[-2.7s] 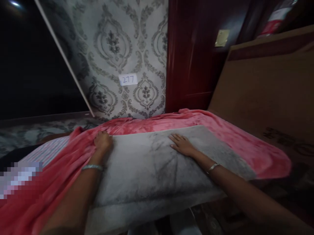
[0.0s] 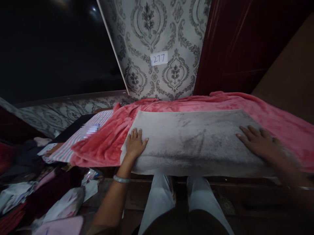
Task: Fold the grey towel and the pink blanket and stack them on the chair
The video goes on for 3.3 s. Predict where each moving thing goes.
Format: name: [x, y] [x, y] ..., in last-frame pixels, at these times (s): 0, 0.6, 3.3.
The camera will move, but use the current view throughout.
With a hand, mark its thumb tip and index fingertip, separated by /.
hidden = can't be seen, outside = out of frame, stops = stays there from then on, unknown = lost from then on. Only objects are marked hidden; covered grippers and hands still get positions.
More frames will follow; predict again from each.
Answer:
grey towel: [195, 140] [195, 140] [190, 127]
left hand: [146, 138]/[140, 130] [162, 126]/[160, 118] [141, 107]/[137, 107]

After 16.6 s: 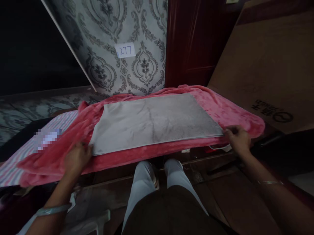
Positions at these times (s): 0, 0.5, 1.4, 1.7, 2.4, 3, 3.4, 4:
left hand: [92, 144]/[89, 147] [138, 126]/[139, 124] [120, 123]/[120, 122] [130, 128]/[132, 126] [145, 144]/[150, 135] [133, 145]/[140, 138] [95, 148]/[107, 139] [112, 158]/[120, 142]
right hand: [222, 129]/[223, 129] [168, 123]/[164, 120] [165, 126]/[160, 122] [155, 127]/[150, 123] [167, 129]/[167, 121] [213, 129]/[213, 124] [212, 121]/[213, 122] [207, 124]/[204, 120]

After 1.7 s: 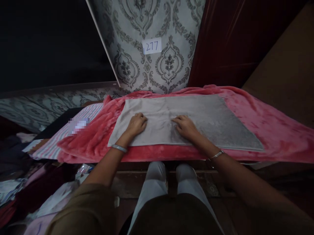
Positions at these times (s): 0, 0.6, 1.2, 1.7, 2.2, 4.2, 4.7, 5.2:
left hand: [148, 124]/[150, 122] [162, 143]/[168, 134] [150, 142]/[158, 136] [115, 139]/[126, 132] [130, 151]/[138, 137] [128, 101]/[128, 100] [150, 110]/[150, 108] [168, 100]/[165, 102]
right hand: [174, 127]/[169, 122] [188, 131]/[188, 122] [247, 140]/[246, 134] [247, 129]/[248, 131] [241, 132]/[236, 127] [148, 130]/[144, 129] stops

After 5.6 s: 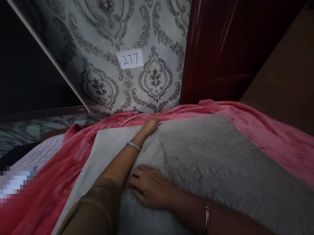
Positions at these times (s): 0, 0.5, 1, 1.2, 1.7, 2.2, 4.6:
left hand: [160, 123]/[160, 125] [162, 121]/[161, 121] [192, 162]/[198, 144] [191, 163]/[199, 144] [189, 160]/[198, 144] [192, 157]/[194, 138] [69, 223]/[63, 226]
right hand: [131, 193]/[130, 189] [174, 146]/[168, 145] [182, 120]/[182, 120] [181, 119]/[181, 120] [205, 115]/[208, 116] [203, 118]/[203, 112] [227, 198]/[216, 173]

